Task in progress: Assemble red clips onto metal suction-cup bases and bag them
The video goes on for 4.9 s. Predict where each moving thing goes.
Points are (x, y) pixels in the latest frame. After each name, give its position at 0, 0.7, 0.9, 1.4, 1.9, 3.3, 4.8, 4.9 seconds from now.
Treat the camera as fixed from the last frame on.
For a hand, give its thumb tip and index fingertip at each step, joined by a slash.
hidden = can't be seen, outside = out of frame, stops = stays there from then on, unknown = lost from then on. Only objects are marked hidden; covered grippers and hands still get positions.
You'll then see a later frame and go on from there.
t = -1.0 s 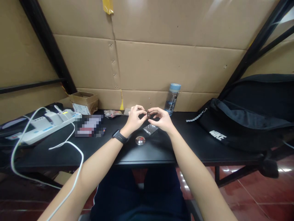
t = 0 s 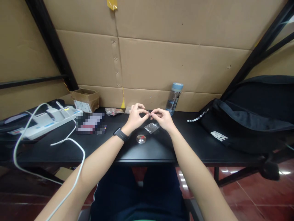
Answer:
metal base with red clip attached: (141, 139) (141, 139) (141, 139) (141, 139) (141, 139) (144, 124) (147, 114) (147, 114)
left hand: (150, 114)/(149, 115) (150, 114)/(150, 114) (152, 115)/(151, 108) (153, 119)/(152, 110) (151, 120)/(150, 110) (145, 124)/(145, 123) (147, 114)/(146, 113) (147, 113)/(146, 113)

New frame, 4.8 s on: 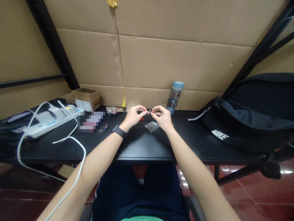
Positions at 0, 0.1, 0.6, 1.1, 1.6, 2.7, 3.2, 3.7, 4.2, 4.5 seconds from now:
round metal suction-cup base: (150, 112) (150, 112) (149, 110) (149, 110) (151, 111) (165, 123) (165, 125) (161, 124) (160, 126) (159, 126)
metal base with red clip attached: (147, 112) (147, 112) (147, 110) (148, 110) (150, 111) (164, 124) (164, 125) (161, 125) (160, 127) (158, 126)
small red clip: hidden hidden (152, 111) (153, 112) (155, 112) (168, 122) (167, 123) (163, 123) hidden hidden
left hand: (148, 112)/(146, 112) (147, 112)/(146, 112) (147, 109)/(146, 109) (148, 110)/(146, 110) (150, 109)/(149, 110) (157, 137)/(161, 132) stops
right hand: (151, 113)/(153, 111) (150, 113)/(152, 111) (149, 112)/(153, 110) (146, 115)/(150, 106) (149, 115)/(152, 106) (166, 128)/(163, 123) (167, 130)/(163, 125) (161, 131)/(160, 125) (164, 130)/(161, 127) (161, 129)/(160, 126)

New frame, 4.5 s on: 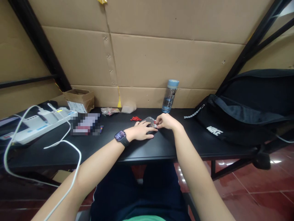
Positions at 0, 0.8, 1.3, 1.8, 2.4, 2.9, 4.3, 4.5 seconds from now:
left hand: (154, 137)/(158, 131) (153, 138)/(156, 130) (150, 139)/(156, 132) (146, 129)/(153, 124) (145, 123)/(148, 117) (145, 120)/(143, 113) (148, 124)/(150, 122) (148, 124)/(150, 122)
right hand: (158, 128)/(156, 125) (153, 125)/(155, 122) (152, 123)/(155, 119) (159, 117)/(156, 118) (156, 123)/(155, 123) (155, 120)/(156, 123) (157, 123)/(154, 122) (159, 119)/(155, 120)

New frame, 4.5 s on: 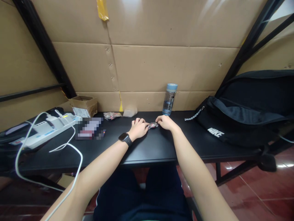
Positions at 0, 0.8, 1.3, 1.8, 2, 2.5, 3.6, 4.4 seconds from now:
small clear plastic bag: (153, 125) (152, 126) (150, 125) (149, 124) (149, 121) (148, 117) hidden (110, 116)
left hand: (149, 127)/(150, 125) (149, 127)/(149, 125) (147, 128)/(148, 127) (146, 126)/(147, 125) (146, 122)/(146, 122) (147, 119)/(145, 118) (116, 115)/(115, 116) (132, 117)/(134, 115)
right hand: (160, 122)/(156, 123) (158, 124)/(154, 124) (156, 129)/(151, 126) (154, 124)/(149, 124) (151, 123)/(147, 121) (150, 119)/(148, 117) (162, 121)/(161, 118) (167, 129)/(164, 122)

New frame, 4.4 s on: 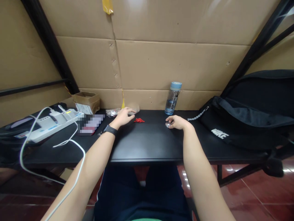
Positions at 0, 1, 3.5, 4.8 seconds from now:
round metal suction-cup base: (168, 125) (150, 128) (150, 117) (151, 117)
left hand: (134, 115)/(136, 113) (143, 121)/(143, 122) (148, 116)/(145, 111) (151, 119)/(149, 115)
right hand: (169, 128)/(166, 122) (152, 133)/(148, 125) (150, 116)/(148, 116) (151, 117)/(152, 119)

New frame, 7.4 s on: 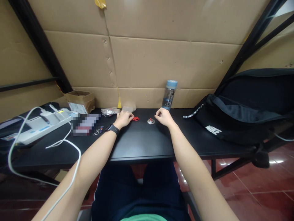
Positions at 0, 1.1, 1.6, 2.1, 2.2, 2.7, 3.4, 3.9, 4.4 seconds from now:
round metal suction-cup base: hidden (166, 123) (164, 122) (165, 122) (164, 119) (151, 116) (147, 118) stops
small red clip: hidden hidden hidden (143, 123) (144, 121) (144, 118) stops
left hand: (134, 117)/(134, 118) (139, 122)/(138, 122) (141, 123)/(140, 123) (142, 121)/(141, 123) (142, 120)/(142, 122) (144, 119)/(145, 118) stops
right hand: (156, 116)/(157, 117) (164, 126)/(160, 118) (166, 127)/(162, 121) (166, 125)/(162, 119) (165, 124)/(161, 118) (152, 123)/(150, 113) (147, 123)/(146, 115) stops

